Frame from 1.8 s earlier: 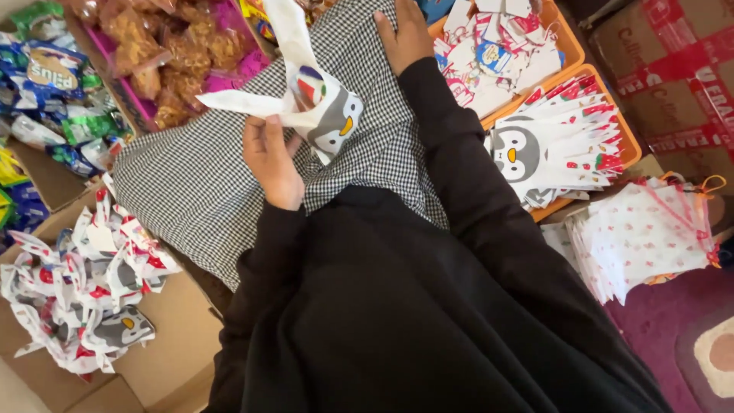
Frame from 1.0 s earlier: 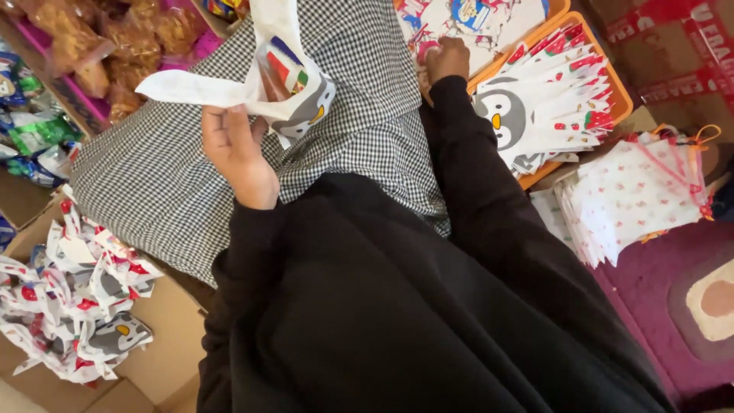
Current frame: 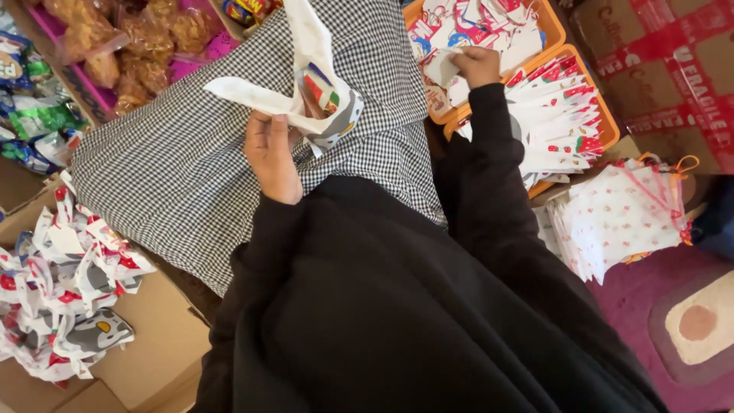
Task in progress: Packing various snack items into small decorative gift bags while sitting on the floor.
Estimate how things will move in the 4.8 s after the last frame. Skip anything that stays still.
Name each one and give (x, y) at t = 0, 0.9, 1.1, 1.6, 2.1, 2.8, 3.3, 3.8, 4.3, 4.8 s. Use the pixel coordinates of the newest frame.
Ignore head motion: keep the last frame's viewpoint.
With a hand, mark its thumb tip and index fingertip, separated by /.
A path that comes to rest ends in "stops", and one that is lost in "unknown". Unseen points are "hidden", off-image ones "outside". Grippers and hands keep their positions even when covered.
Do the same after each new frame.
white penguin gift bag filled with snacks: (328, 107) (345, 99) (352, 98) (349, 98) (353, 108) (377, 113) (377, 126) (366, 124) (357, 146) (355, 157)
small white gift tag with string: (442, 67) (401, 67) hidden hidden hidden hidden (410, 83) hidden hidden hidden
left hand: (279, 114)/(280, 106) (308, 119)/(310, 114) (313, 121)/(313, 107) (377, 87)/(360, 53) (377, 99)/(377, 73) (401, 109)/(392, 102) (361, 149)/(357, 118) (341, 121)/(352, 109) (325, 121)/(350, 129) (346, 126)/(352, 136)
right hand: (449, 55)/(450, 52) (391, 21)/(389, 18) (423, 26)/(391, 24) (383, 78)/(385, 44) (372, 79)/(401, 43) (384, 84)/(398, 60) (422, 50)/(440, 32) (383, 92)/(392, 93) (389, 85)/(386, 82) (364, 146)/(352, 82)

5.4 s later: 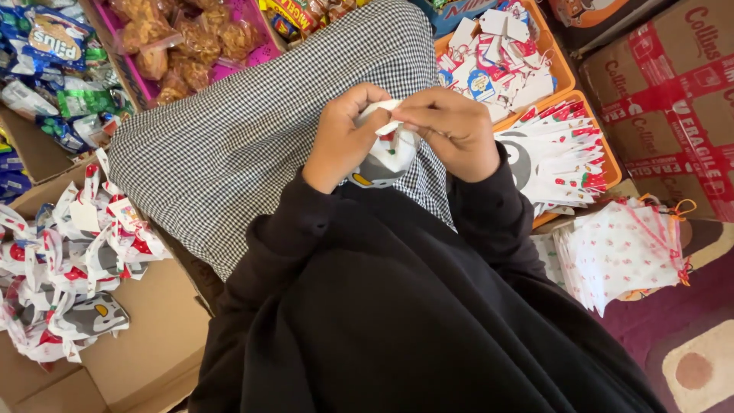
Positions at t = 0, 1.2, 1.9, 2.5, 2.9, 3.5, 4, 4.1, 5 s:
white penguin gift bag filled with snacks: (384, 153) (339, 116) (226, 155) (100, 288) (84, 324) hidden hidden hidden hidden
small white gift tag with string: hidden (371, 78) (213, 124) hidden hidden hidden hidden hidden hidden
left hand: (386, 109)/(394, 108) (239, 82)/(255, 91) (260, 142)/(190, 124) (118, 274)/(70, 306) (118, 300)/(54, 316) (60, 237)/(30, 227) (190, 130)/(173, 119) stops
right hand: (400, 120)/(392, 114) (406, 128)/(392, 124) (251, 177)/(243, 162) (369, 54)/(378, 33) (384, 49)/(410, 16) (393, 43)/(423, 4) (424, 88)/(435, 86) (449, 89)/(448, 106) (542, 150)/(554, 154)

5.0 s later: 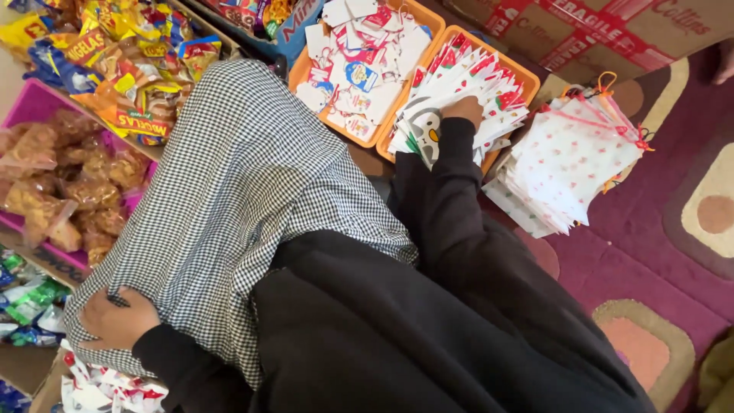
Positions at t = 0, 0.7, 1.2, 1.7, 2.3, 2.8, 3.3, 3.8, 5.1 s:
white penguin gift bag: (436, 128) (385, 77) (248, 137) (254, 168) (95, 197) outside outside outside outside
clear packet of brown fried snack: hidden hidden hidden hidden hidden hidden (121, 173) (137, 203) (103, 192)
left hand: (120, 290)/(103, 292) (217, 205)/(189, 180) (190, 158)/(135, 147) (206, 167)/(231, 179) (148, 178)/(95, 160) (39, 247)/outside (15, 283)/outside (38, 291)/outside (99, 223)/(40, 182)
right hand: (447, 109)/(461, 106) (417, 41)/(416, 49) (299, 117)/(301, 107) (280, 139)/(282, 142) (136, 174)/(140, 163) (71, 198)/(76, 205) (132, 168)/(117, 159) (148, 201)/(140, 192) (96, 190)/(102, 174)

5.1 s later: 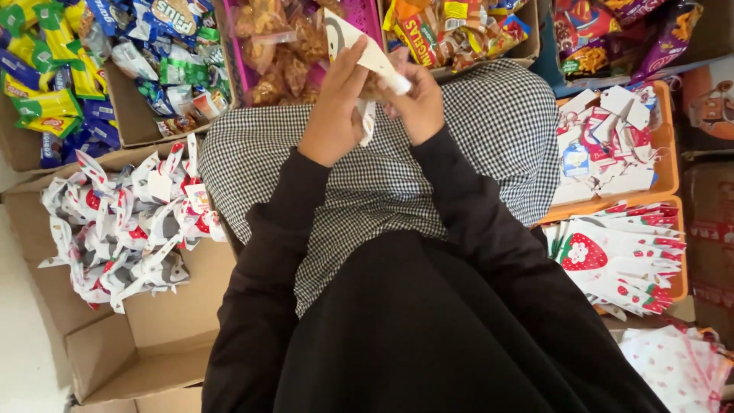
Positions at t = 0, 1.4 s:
white penguin gift bag: (356, 55) (326, 107)
clear packet of brown fried snack: (378, 88) (319, 110)
left hand: (353, 107)/(372, 50) (273, 90)/(287, 78)
right hand: (380, 84)/(392, 75) (349, 61)/(347, 87)

